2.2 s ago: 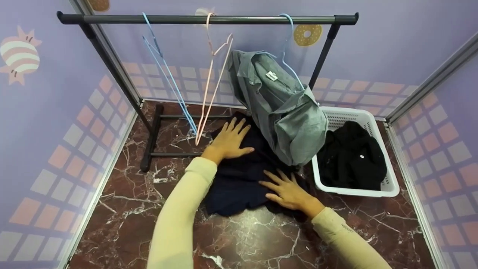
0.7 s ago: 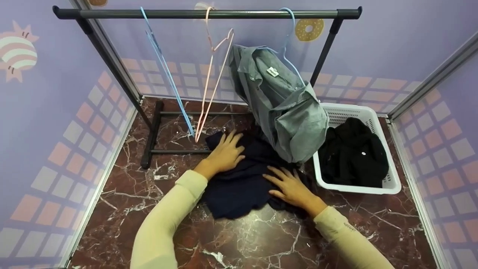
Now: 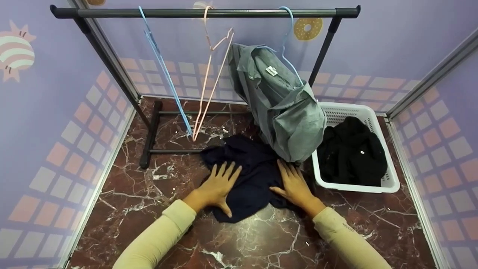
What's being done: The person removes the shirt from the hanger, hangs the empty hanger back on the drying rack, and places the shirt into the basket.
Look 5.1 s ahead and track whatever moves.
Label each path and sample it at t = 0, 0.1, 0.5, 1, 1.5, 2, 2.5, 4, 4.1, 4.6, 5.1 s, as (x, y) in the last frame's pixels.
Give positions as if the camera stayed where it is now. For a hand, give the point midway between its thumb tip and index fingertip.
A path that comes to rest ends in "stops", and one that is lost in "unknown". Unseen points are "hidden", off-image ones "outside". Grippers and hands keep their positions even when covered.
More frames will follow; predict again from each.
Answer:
navy blue shirt: (252, 173) (252, 173) (254, 168) (256, 167) (257, 166) (256, 169) (259, 175) (290, 181) (300, 180) (370, 158) (377, 129)
left hand: (234, 187) (233, 185) (237, 168) (243, 162) (246, 158) (245, 161) (246, 161) (278, 169) (288, 172) (360, 154) (374, 107)
right hand: (272, 171) (271, 172) (271, 174) (271, 175) (272, 173) (273, 171) (274, 165) (299, 165) (311, 167) (389, 147) (402, 105)

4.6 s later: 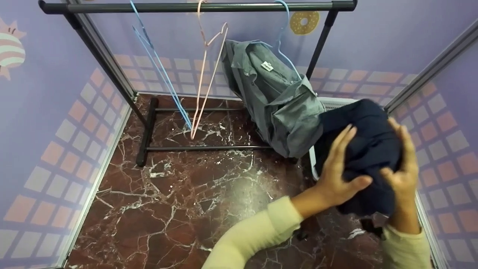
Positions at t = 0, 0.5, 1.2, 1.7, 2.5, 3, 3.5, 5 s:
navy blue shirt: (366, 153) (374, 124) (349, 135) (345, 135) (344, 140) (351, 138) stops
left hand: (356, 149) (371, 101) (336, 124) (329, 134) (278, 164) (243, 151) (231, 144) (225, 141)
right hand: (385, 142) (399, 99) (355, 119) (338, 133) (342, 136) (320, 144) (313, 150) (311, 132)

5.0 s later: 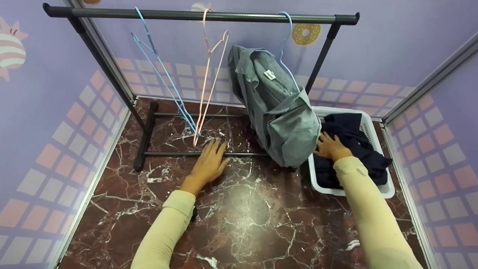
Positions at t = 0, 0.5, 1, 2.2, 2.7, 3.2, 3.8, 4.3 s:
navy blue shirt: (351, 148) (349, 149) (343, 149) stops
left hand: (225, 148) (225, 147) (227, 146) (226, 150) (227, 147) (233, 138) (246, 127) (250, 111)
right hand: (310, 141) (314, 133) (348, 140) (336, 155) (345, 145) (334, 132) (316, 109) (297, 91)

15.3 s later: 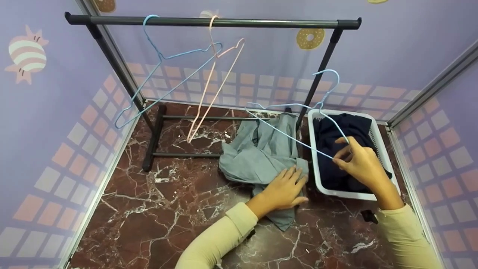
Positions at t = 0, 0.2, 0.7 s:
left hand: (303, 183) (301, 177) (279, 130)

